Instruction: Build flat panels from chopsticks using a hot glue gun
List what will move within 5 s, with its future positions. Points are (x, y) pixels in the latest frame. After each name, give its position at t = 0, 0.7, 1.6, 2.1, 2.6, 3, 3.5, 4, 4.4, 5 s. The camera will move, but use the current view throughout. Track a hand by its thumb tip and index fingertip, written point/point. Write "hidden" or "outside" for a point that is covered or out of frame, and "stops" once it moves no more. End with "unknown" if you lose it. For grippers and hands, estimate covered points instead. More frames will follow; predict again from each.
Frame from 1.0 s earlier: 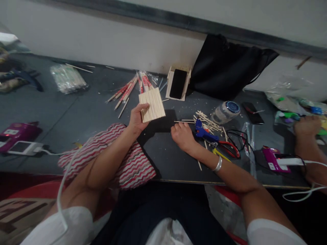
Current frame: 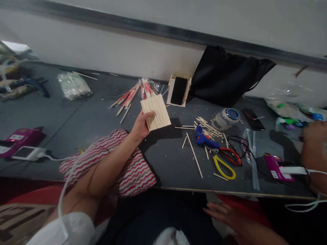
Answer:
square chopstick panel: (156, 112) (151, 109) (150, 109) (158, 113) (165, 120) (171, 122) (168, 117) (172, 129) (172, 131) (173, 140)
left hand: (155, 112)/(153, 103) (149, 109)/(147, 104) (148, 109)/(148, 105) (155, 113)/(155, 106) (166, 120)/(163, 113) (166, 117)/(166, 113) (168, 118)/(170, 116) (170, 121)/(173, 121) (172, 123)/(175, 123) (176, 133)/(177, 131)
right hand: (215, 224)/(208, 214) (157, 169)/(160, 148) (159, 146)/(163, 131) (220, 202)/(219, 212) (167, 126)/(168, 125) (172, 126)/(173, 126) (172, 126)/(171, 128) (182, 121)/(181, 123) (176, 125)/(179, 129) (173, 121)/(173, 124)

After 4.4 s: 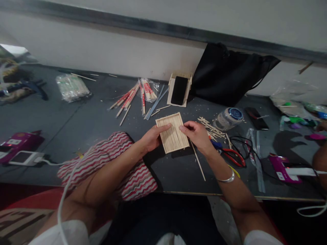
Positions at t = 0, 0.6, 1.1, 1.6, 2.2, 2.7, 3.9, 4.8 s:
square chopstick panel: (173, 133) (174, 142) (173, 143) (173, 146) (171, 145) (168, 138) stops
left hand: (173, 125)/(176, 124) (177, 135)/(178, 133) (177, 135)/(177, 134) (178, 140)/(177, 138) (175, 139)/(175, 138) (172, 132)/(172, 130) (174, 141)/(173, 127) (156, 125)/(157, 119)
right hand: (177, 126)/(180, 130) (173, 122)/(174, 125) (199, 106)/(204, 118) (167, 126)/(166, 126) (166, 123)/(167, 126) (195, 109)/(192, 115) (212, 180)/(212, 187) (179, 131)/(184, 119)

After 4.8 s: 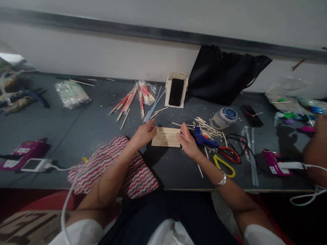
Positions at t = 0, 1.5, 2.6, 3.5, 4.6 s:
left hand: (156, 127)/(156, 120) (170, 143)/(169, 131) (174, 150)/(168, 130) (171, 141)/(166, 127) (159, 129)/(156, 123)
right hand: (177, 132)/(182, 120) (164, 152)/(172, 133) (164, 153)/(172, 131) (161, 151)/(171, 129) (176, 134)/(180, 125)

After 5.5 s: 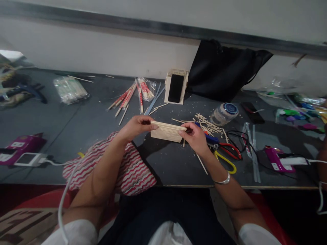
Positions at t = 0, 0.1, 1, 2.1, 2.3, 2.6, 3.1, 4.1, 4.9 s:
square chopstick panel: (168, 131) (169, 130) (169, 143) (166, 131) (166, 132) (165, 136) (165, 141) stops
blue hot glue gun: (208, 138) (208, 138) (208, 138) (202, 136) (201, 136) (202, 134) (190, 121) (183, 126) (183, 128)
left hand: (160, 128)/(155, 127) (159, 130)/(156, 127) (167, 137)/(175, 137) (158, 120)/(170, 125) (163, 123)/(172, 128) (165, 128)/(172, 131) (166, 137)/(171, 138) (169, 138)/(175, 136) (168, 139)/(174, 136)
right hand: (178, 131)/(179, 130) (180, 131)/(181, 130) (187, 132)/(181, 130) (204, 142)/(202, 129) (203, 140)/(201, 131) (203, 137)/(203, 132) (192, 126)/(188, 134) (186, 132)/(181, 137) (184, 134)/(180, 133)

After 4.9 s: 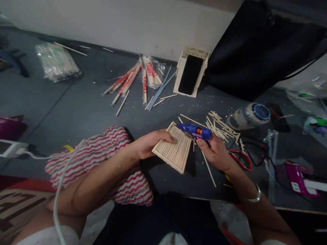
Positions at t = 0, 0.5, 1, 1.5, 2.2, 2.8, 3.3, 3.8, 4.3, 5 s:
square chopstick panel: (173, 147) (173, 146) (172, 146) (172, 146) (172, 145) (171, 144) (170, 143) (170, 142) (170, 142) (171, 139)
blue hot glue gun: (198, 133) (198, 133) (199, 134) (199, 134) (201, 135) (202, 134) (203, 134) (203, 134) (201, 134) (207, 132)
right hand: (196, 139)/(190, 135) (196, 141)/(190, 132) (195, 141)/(189, 131) (196, 140)/(191, 138) (198, 140)/(194, 140) (199, 139)/(196, 141) (199, 140)/(197, 140) (199, 140)/(199, 142) (197, 140)/(198, 143) (199, 138)/(198, 137)

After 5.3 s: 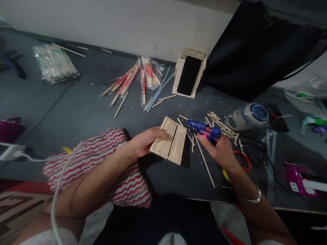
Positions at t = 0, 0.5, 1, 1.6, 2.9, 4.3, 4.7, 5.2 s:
square chopstick panel: (169, 140) (171, 141) (176, 145) (174, 124) (184, 139) (182, 143) (174, 135) (172, 134)
blue hot glue gun: (206, 131) (207, 128) (211, 127) (199, 130) (227, 134) (225, 138) (219, 137) (215, 138)
left hand: (170, 140)/(177, 135) (174, 143)/(180, 137) (181, 147)/(182, 140) (160, 128)/(174, 120) (176, 139)/(183, 138) (178, 147)/(191, 140) (174, 140)/(187, 134) (174, 138)/(187, 133)
right hand: (198, 136)/(196, 137) (197, 132)/(194, 133) (199, 130)/(198, 131) (195, 135)/(199, 129) (206, 140)/(208, 136) (202, 147)/(208, 140) (196, 144)/(205, 137) (192, 144)/(200, 139)

